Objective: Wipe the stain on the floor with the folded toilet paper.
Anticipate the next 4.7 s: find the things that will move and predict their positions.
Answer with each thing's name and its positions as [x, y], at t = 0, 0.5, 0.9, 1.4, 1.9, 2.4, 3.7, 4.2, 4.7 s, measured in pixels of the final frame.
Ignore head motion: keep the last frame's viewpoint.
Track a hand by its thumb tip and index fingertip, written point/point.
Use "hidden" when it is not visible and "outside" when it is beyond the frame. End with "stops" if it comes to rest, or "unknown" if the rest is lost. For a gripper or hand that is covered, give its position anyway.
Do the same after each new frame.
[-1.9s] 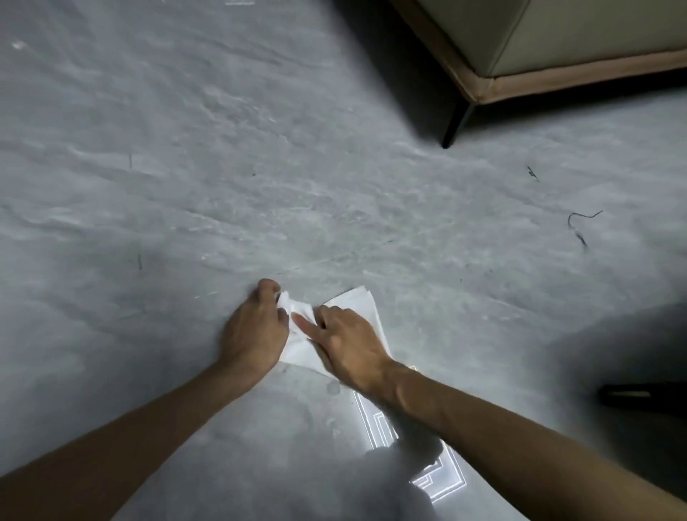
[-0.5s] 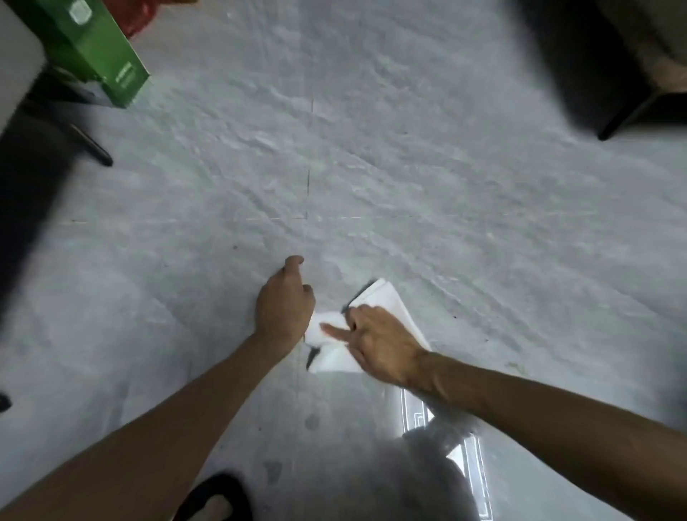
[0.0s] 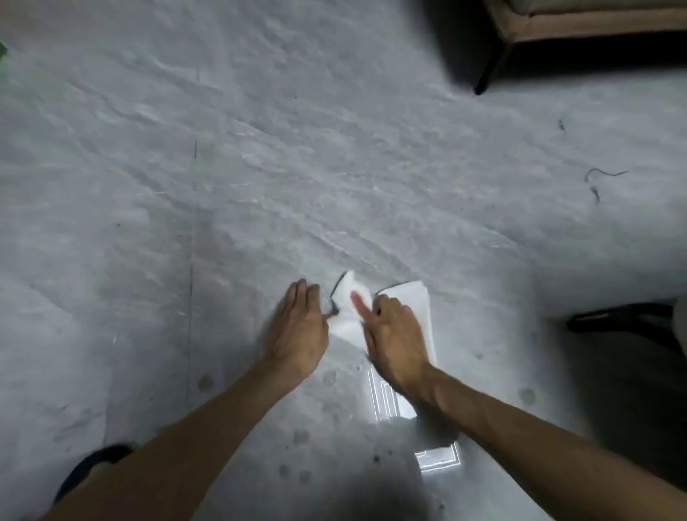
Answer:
folded white toilet paper: [384, 314] [424, 300] [422, 266] [547, 334] [426, 346] [388, 360] [401, 347] [429, 314] [469, 333]
left hand: [319, 313]/[314, 278] [336, 324]/[321, 286] [331, 319]/[321, 284] [333, 321]/[318, 286] [336, 324]/[321, 284] [331, 325]/[325, 285] [335, 333]/[327, 286] [322, 332]/[328, 287] [292, 408]/[285, 354]
right hand: [367, 330]/[356, 300] [411, 304]/[405, 278] [409, 265]/[402, 245] [540, 326]/[539, 304] [422, 355]/[403, 320] [406, 358]/[381, 328] [387, 355]/[372, 337] [404, 333]/[400, 304] [458, 334]/[455, 305]

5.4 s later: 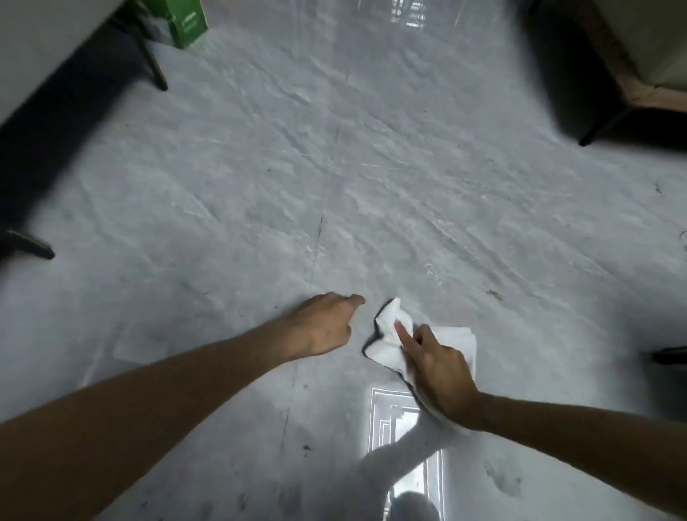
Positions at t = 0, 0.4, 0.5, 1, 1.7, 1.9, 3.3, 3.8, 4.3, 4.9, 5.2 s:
folded white toilet paper: [421, 349] [371, 305] [297, 318] [277, 281] [135, 287] [170, 281] [103, 383] [307, 292] [312, 309] [308, 331] [157, 452]
left hand: [333, 318]/[355, 291] [192, 320]/[185, 293] [167, 327]/[157, 305] [142, 331]/[132, 303] [79, 365]/[61, 344] [78, 370]/[62, 339] outside [92, 429]/[105, 386] [153, 415]/[164, 375] [154, 411]/[172, 370] [33, 463]/[49, 432]
right hand: [406, 356]/[403, 319] [345, 299]/[356, 275] [282, 331]/[283, 296] [249, 308]/[248, 276] [120, 301]/[107, 280] [176, 288]/[140, 282] [92, 400]/[73, 380] [283, 297]/[285, 274] [295, 315]/[287, 288] [294, 337]/[294, 306] [145, 441]/[109, 449]

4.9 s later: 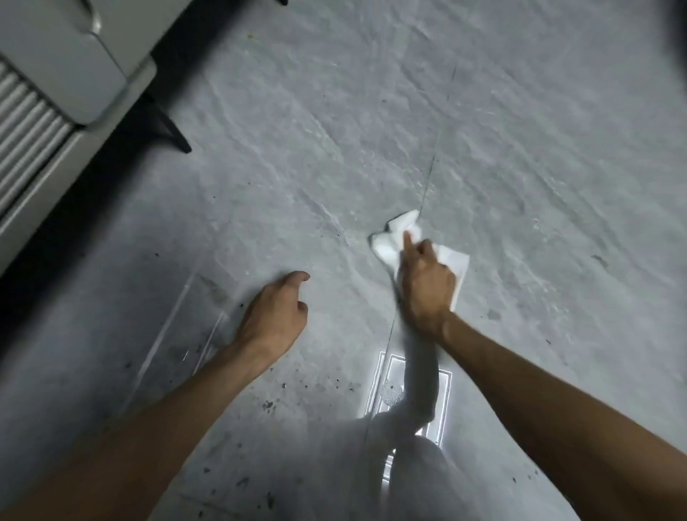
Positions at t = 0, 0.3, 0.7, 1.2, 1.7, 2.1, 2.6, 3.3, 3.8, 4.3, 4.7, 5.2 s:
folded white toilet paper: [420, 259] [287, 332] [253, 339] [232, 307] [232, 284] [252, 310] [265, 338] [280, 367] [637, 352] [620, 271] [574, 337] [547, 369]
left hand: [292, 296]/[304, 267] [200, 316]/[207, 296] [164, 347]/[159, 325] [180, 337]/[167, 320] [182, 342]/[170, 316] [187, 344]/[167, 312] [190, 344]/[168, 309] [211, 326]/[214, 307] [454, 309]/[453, 286] [516, 283]/[510, 269] [490, 280]/[496, 271] [485, 299]/[488, 292]
right hand: [406, 263]/[409, 234] [278, 321]/[248, 321] [242, 349]/[229, 338] [225, 308]/[220, 305] [229, 282]/[224, 284] [238, 298]/[233, 297] [260, 331]/[253, 328] [284, 351]/[277, 353] [661, 332]/[659, 319] [606, 258]/[606, 245] [591, 339]/[579, 314] [529, 363]/[543, 339]

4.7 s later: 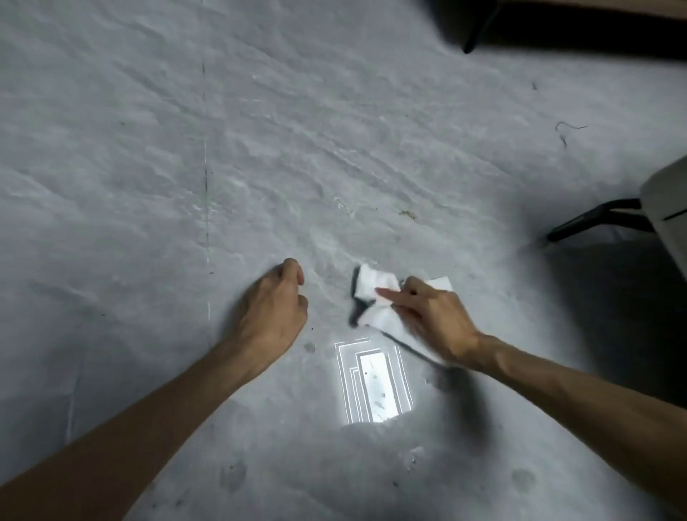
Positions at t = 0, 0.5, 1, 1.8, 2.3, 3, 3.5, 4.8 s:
folded white toilet paper: [406, 307] [392, 353] [341, 347] outside outside outside outside outside
left hand: [295, 295]/[298, 282] [293, 321]/[296, 310] [114, 436]/[121, 418] outside outside outside outside outside
right hand: [419, 302]/[402, 283] [375, 355]/[378, 324] [316, 355]/[315, 326] outside outside outside outside outside

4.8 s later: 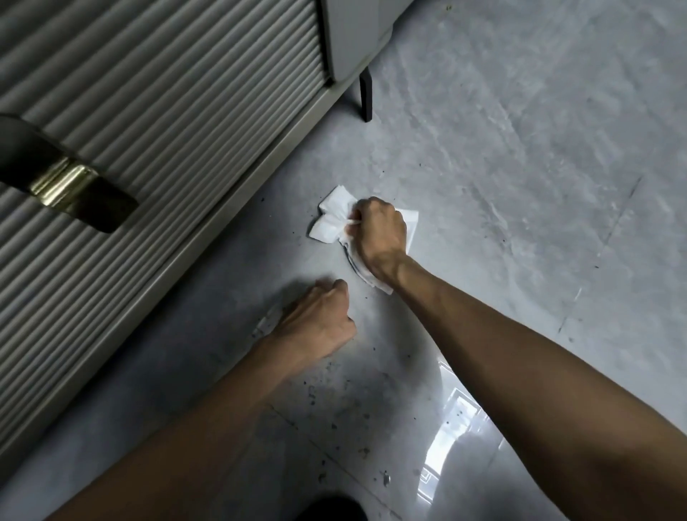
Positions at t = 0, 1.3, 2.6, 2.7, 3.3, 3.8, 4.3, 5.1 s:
folded white toilet paper: [365, 231] [388, 285] [330, 262] [334, 310] [309, 335] [451, 268] outside [631, 337]
left hand: [336, 314]/[339, 303] [335, 303]/[340, 297] [304, 295]/[299, 290] [302, 298]/[291, 296] [257, 335]/[260, 329] [328, 299]/[335, 297] [502, 312]/[506, 275] [488, 316]/[502, 275]
right hand: [365, 230]/[360, 229] [382, 289]/[383, 284] [330, 294]/[310, 266] [331, 338]/[302, 318] [297, 360]/[257, 345] [426, 288]/[420, 260] outside [599, 334]/[616, 305]

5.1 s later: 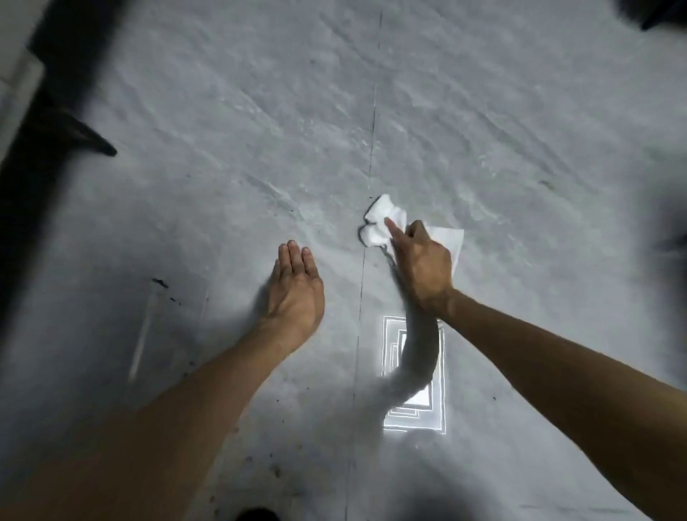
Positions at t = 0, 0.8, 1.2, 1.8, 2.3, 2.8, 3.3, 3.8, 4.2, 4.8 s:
folded white toilet paper: [411, 241] [613, 399] outside [666, 479] [531, 396] [562, 411] [414, 416] [462, 403] [590, 505] [401, 504]
left hand: [301, 283]/[298, 242] [480, 397]/[477, 350] [482, 437]/[466, 389] [480, 431]/[463, 387] [459, 440]/[460, 384] [414, 441]/[407, 388] [389, 433]/[375, 401] [355, 460]/[358, 407] [406, 502]/[417, 449] [373, 517]/[387, 466]
right hand: [392, 251]/[393, 222] [591, 395]/[598, 364] outside [663, 469]/[660, 429] [528, 415]/[525, 375] [556, 410]/[553, 372] [396, 428]/[390, 396] [443, 409]/[453, 384] [581, 499]/[576, 462] outside/[382, 486]

